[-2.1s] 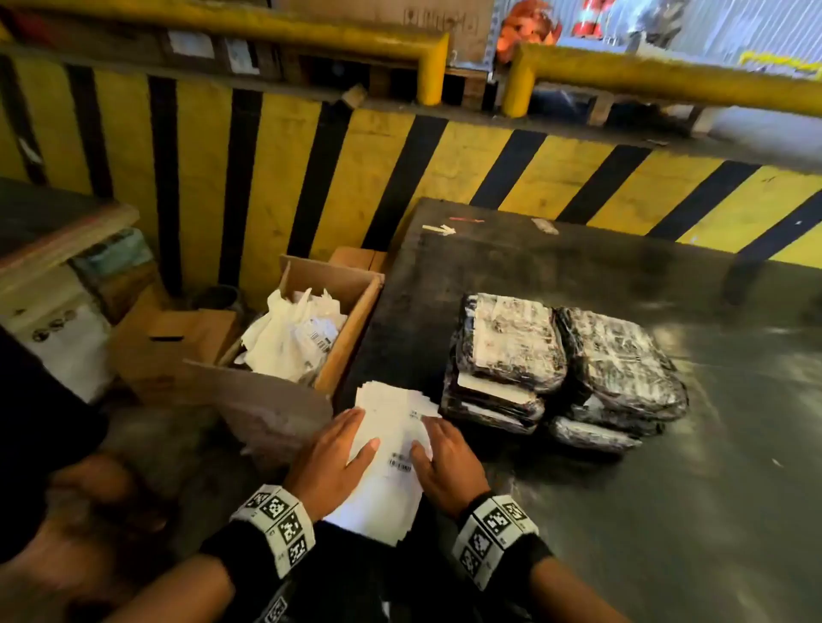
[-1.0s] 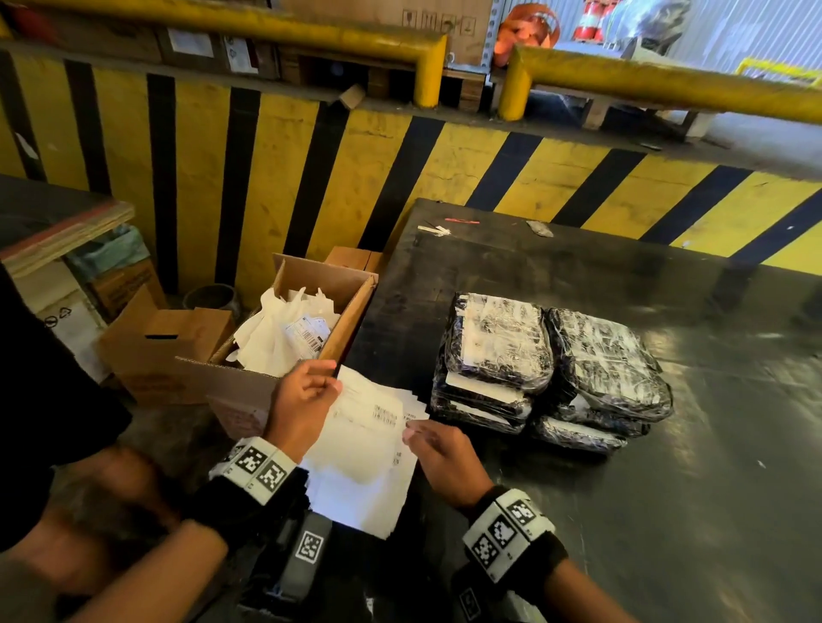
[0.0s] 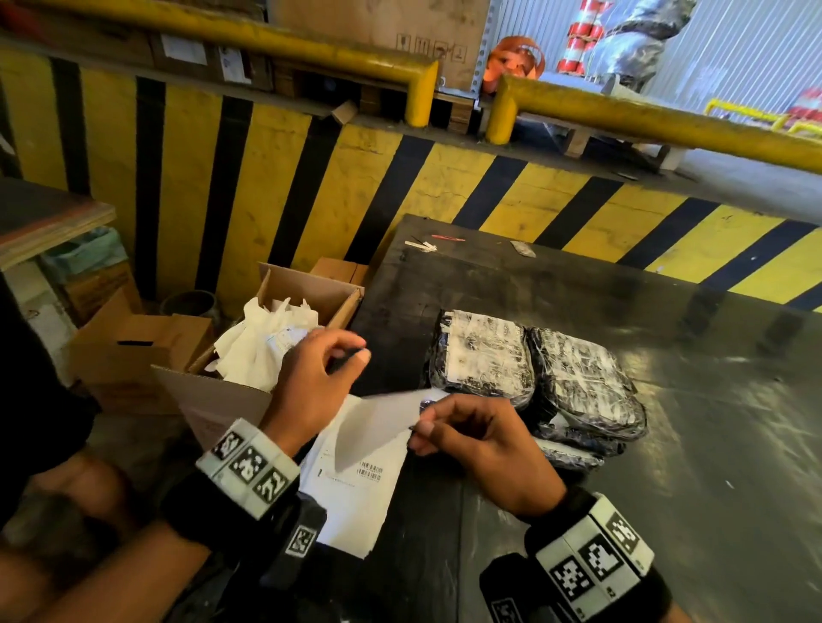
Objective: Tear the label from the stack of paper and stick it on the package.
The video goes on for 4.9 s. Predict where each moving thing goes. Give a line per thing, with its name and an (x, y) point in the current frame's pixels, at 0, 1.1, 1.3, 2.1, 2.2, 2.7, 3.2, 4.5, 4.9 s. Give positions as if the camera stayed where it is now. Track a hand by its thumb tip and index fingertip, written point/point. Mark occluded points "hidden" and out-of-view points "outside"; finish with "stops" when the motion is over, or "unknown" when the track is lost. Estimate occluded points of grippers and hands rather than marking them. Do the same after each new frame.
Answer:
white shipping label: (379, 424) (338, 400) (336, 393) (554, 365) (583, 376) (626, 424) (589, 367) (594, 380) (600, 377)
curled white backing paper: hidden (509, 482) (409, 526) hidden hidden hidden hidden hidden hidden
left hand: (363, 349)/(365, 342) (300, 361)/(303, 375) (328, 365)/(332, 378) (589, 425)/(593, 417) (615, 404)/(619, 395) (589, 398)/(588, 402) (557, 348)/(562, 356) (593, 404)/(567, 368) (606, 418)/(586, 379)
right hand: (421, 423)/(415, 429) (540, 431)/(534, 444) (437, 504)/(435, 515) (576, 372)/(582, 361) (619, 372)/(623, 362) (650, 402)/(648, 419) (605, 353)/(618, 366) (619, 415)/(620, 376) (630, 401)/(597, 372)

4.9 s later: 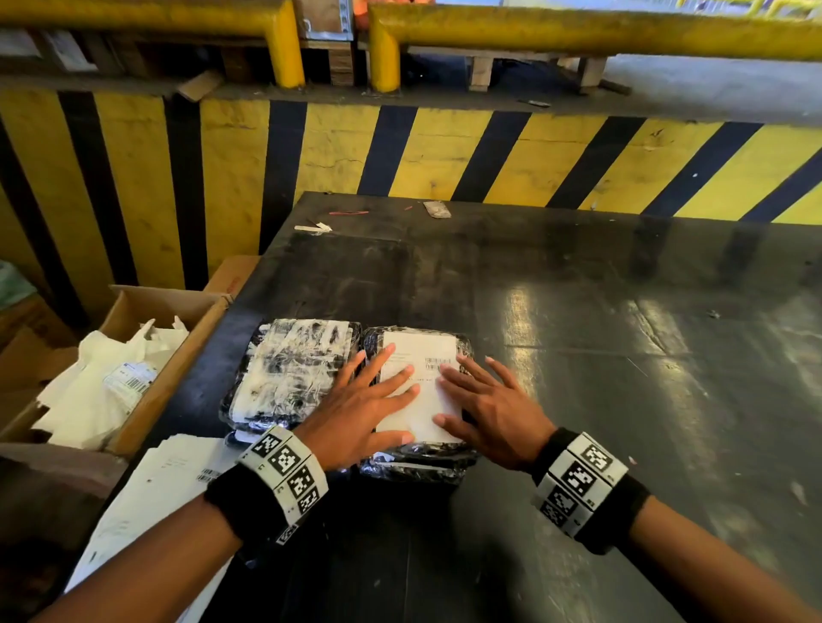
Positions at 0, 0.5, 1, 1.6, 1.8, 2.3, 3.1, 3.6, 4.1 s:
left hand: (418, 440)/(420, 384) (413, 438)/(418, 382) (415, 437)/(415, 378) (405, 435)/(405, 377) (409, 443)/(406, 380) (410, 440)/(406, 382) (403, 436)/(405, 380) (419, 457)/(434, 431) (396, 436)/(397, 402)
right hand: (438, 417)/(436, 372) (440, 360)/(441, 338) (415, 353)/(410, 332) (384, 362)/(373, 338) (426, 392)/(411, 361) (435, 433)/(418, 390) (447, 488)/(430, 441) (449, 419)/(429, 386) (446, 418)/(425, 383)

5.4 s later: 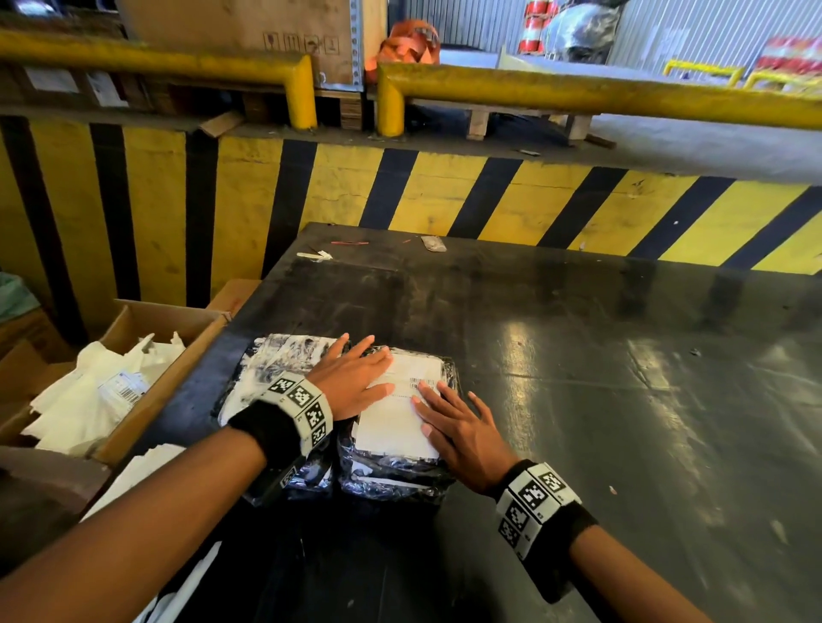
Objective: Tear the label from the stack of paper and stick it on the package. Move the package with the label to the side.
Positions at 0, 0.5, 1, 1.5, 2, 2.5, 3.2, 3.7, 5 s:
white shipping label: (399, 403) (399, 403) (424, 407) (439, 438) outside outside outside stops
white shipping label: (135, 486) (135, 486) (135, 486) (135, 486) (135, 486) (135, 486) (135, 486) (135, 486) (68, 460)
black plastic-wrapped package: (399, 412) (399, 412) (422, 413) (436, 442) outside outside outside stops
left hand: (393, 385)/(391, 354) (400, 413)/(372, 368) (397, 419)/(369, 384) (408, 451)/(382, 410) outside outside outside/(226, 539) (91, 557)/(110, 548) (32, 399)/(28, 388)
right hand: (429, 426)/(409, 395) (458, 427)/(438, 389) (458, 425)/(467, 392) (478, 457)/(490, 415) outside outside (313, 594)/(316, 529) (145, 550)/(166, 514) (83, 507)/(85, 521)

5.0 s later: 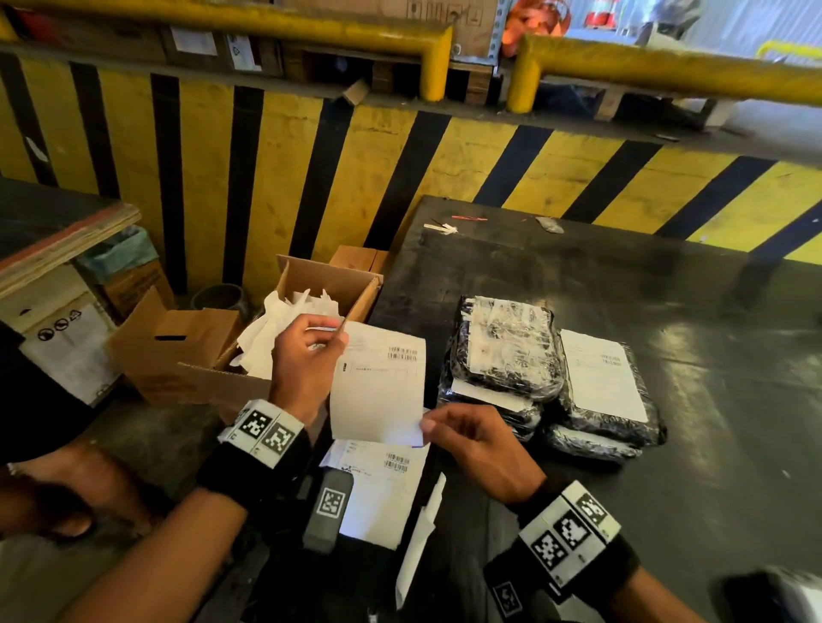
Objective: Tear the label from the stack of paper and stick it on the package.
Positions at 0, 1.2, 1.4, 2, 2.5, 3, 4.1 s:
white shipping label: (379, 384) (442, 420) (407, 383) (374, 360) (427, 382) (579, 368) (633, 383)
curled white backing paper: hidden hidden (464, 375) (573, 396) (447, 552) (445, 507) (445, 507)
left hand: (344, 330)/(338, 321) (415, 374)/(420, 384) (363, 344)/(369, 355) (331, 331)/(337, 338) (384, 354)/(391, 361) (601, 387)/(593, 391) (610, 364)/(599, 356)
right hand: (423, 421)/(415, 433) (449, 401)/(441, 408) (511, 397)/(507, 406) (625, 383)/(618, 390) (456, 524)/(472, 529) (588, 348)/(586, 349) (661, 374)/(666, 390)

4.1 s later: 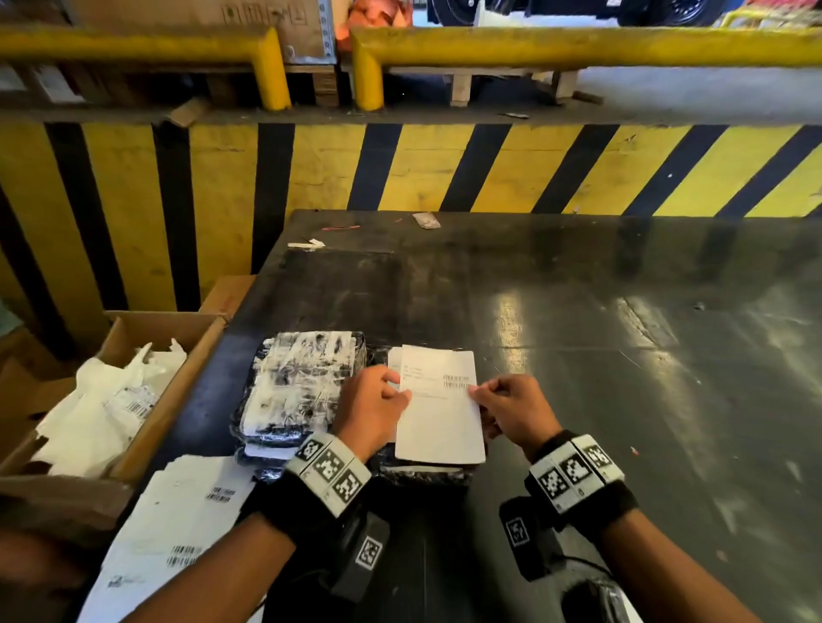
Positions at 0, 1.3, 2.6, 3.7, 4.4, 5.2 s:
white shipping label: (438, 405) (427, 395) (431, 417) (431, 424) stops
left hand: (410, 389)/(401, 381) (388, 384)/(393, 354) (444, 461)/(415, 403) (444, 464)/(414, 404) (451, 471)/(416, 409) (441, 470)/(416, 410)
right hand: (469, 388)/(476, 404) (444, 382)/(462, 389) (449, 384)/(450, 363) (389, 389)/(382, 372) (444, 458)/(430, 419) (460, 521)/(461, 481)

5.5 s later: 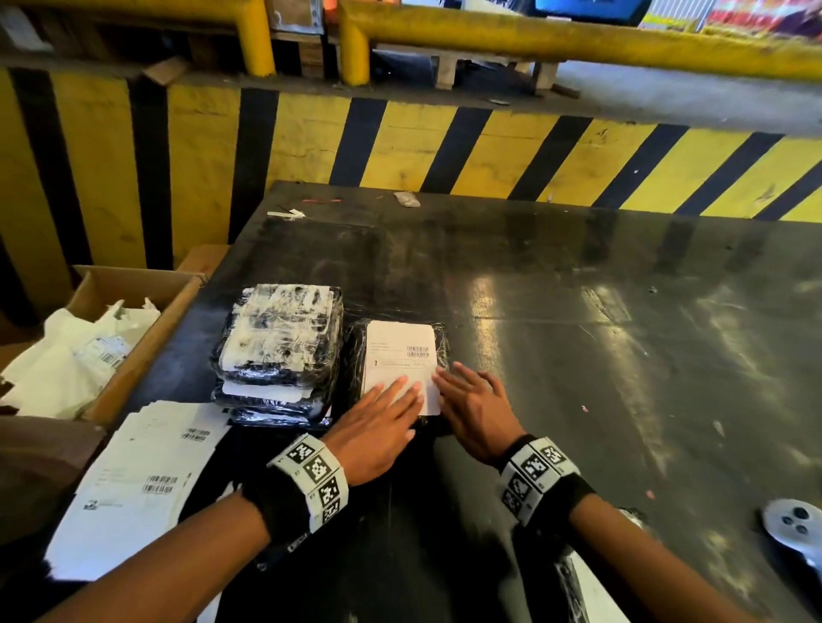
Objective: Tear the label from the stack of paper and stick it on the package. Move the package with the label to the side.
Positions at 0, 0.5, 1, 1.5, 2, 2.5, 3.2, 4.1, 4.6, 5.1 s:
white shipping label: (399, 367) (399, 367) (399, 367) (399, 367) (399, 367) (399, 367) (401, 375) (668, 617) (684, 609) (711, 617)
black plastic-wrapped package: (399, 372) (399, 372) (399, 372) (399, 372) (399, 372) (399, 372) (401, 380) outside (677, 620) outside
left hand: (414, 426)/(420, 386) (361, 435)/(366, 418) (370, 418)/(377, 383) (399, 383)/(399, 349) (409, 358)/(407, 326) (397, 400)/(391, 363) (388, 397)/(350, 365) outside/(561, 542) outside/(585, 560) outside/(473, 543)
right hand: (438, 395)/(429, 376) (426, 388)/(416, 362) (429, 390)/(417, 363) (424, 387)/(416, 363) (428, 387)/(416, 361) (438, 404)/(427, 373) (428, 399)/(452, 363) outside/(707, 583) outside/(712, 572) (563, 598)/(551, 508)

